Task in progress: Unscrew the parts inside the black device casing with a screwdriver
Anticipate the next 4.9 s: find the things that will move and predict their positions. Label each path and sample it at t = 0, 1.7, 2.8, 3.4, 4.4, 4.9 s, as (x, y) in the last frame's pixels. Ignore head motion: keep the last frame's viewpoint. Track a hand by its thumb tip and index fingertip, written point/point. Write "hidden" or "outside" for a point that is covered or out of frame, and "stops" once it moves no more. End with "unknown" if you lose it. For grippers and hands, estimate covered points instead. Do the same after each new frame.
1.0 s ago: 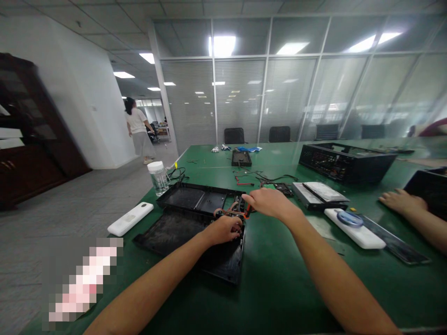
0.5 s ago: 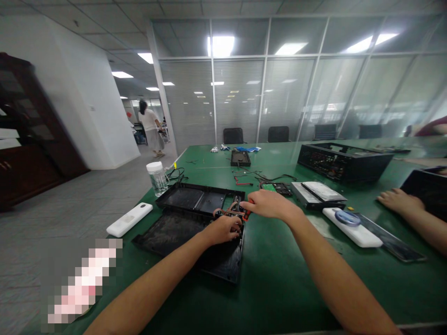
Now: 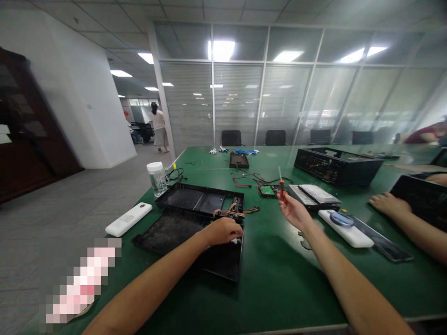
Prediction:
orange and black screwdriver: (281, 186) hidden (251, 221) (262, 214) (259, 218) (251, 221)
black casing half with ribbon wires: (200, 200) (196, 236) (192, 238) (187, 239) stops
left hand: (239, 237)/(241, 239) (202, 269)/(200, 266) (219, 223)/(219, 224) (236, 228)/(237, 229) stops
right hand: (285, 197)/(282, 195) (254, 227)/(242, 220) (248, 225)/(247, 226) (256, 214)/(253, 217) (272, 205)/(269, 211) (260, 211)/(260, 215)

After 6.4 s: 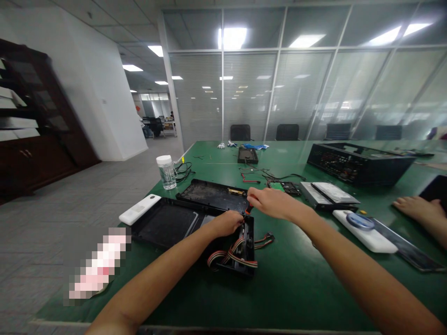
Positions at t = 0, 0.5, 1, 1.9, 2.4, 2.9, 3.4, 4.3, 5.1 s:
orange and black screwdriver: (249, 209) (249, 210) (292, 189) (266, 318) (276, 303) (276, 247) (277, 214) (273, 222) (270, 215)
black casing half with ribbon wires: (196, 231) (196, 231) (196, 231) (197, 236) (218, 242) (210, 215) (205, 196) stops
black casing half with small circuit board: (215, 195) (215, 195) (215, 195) (216, 196) (212, 192) (202, 232) (193, 238) stops
left hand: (240, 224)/(241, 227) (240, 224)/(241, 227) (236, 219)/(239, 220) (224, 207)/(226, 201) (222, 207)/(227, 204) (206, 263)/(209, 261) (215, 259)/(218, 254) (235, 220)/(235, 223) (243, 227)/(241, 231)
right hand: (249, 199)/(254, 199) (247, 202)/(257, 203) (294, 195)/(291, 198) (263, 301)/(255, 287) (273, 286)/(271, 285) unknown

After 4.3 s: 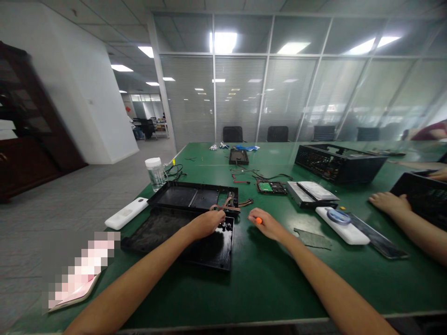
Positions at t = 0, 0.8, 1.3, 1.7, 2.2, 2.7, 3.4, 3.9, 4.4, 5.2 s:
orange and black screwdriver: (258, 221) (256, 214) (252, 197) (252, 211) (251, 217) (249, 218) (239, 215) (236, 207) stops
left hand: (222, 221)/(223, 223) (231, 226)/(229, 230) (229, 229)/(228, 233) (228, 227)/(230, 223) (228, 228)/(232, 219) (228, 227)/(233, 219) (228, 227)/(230, 225) stops
right hand: (251, 219)/(250, 223) (250, 217)/(248, 213) (264, 206)/(263, 202) (270, 203)/(266, 210) (262, 208)/(260, 214) (260, 208)/(258, 214) (240, 207)/(250, 211) (233, 197)/(238, 198) (230, 198)/(238, 200) (230, 200)/(239, 199)

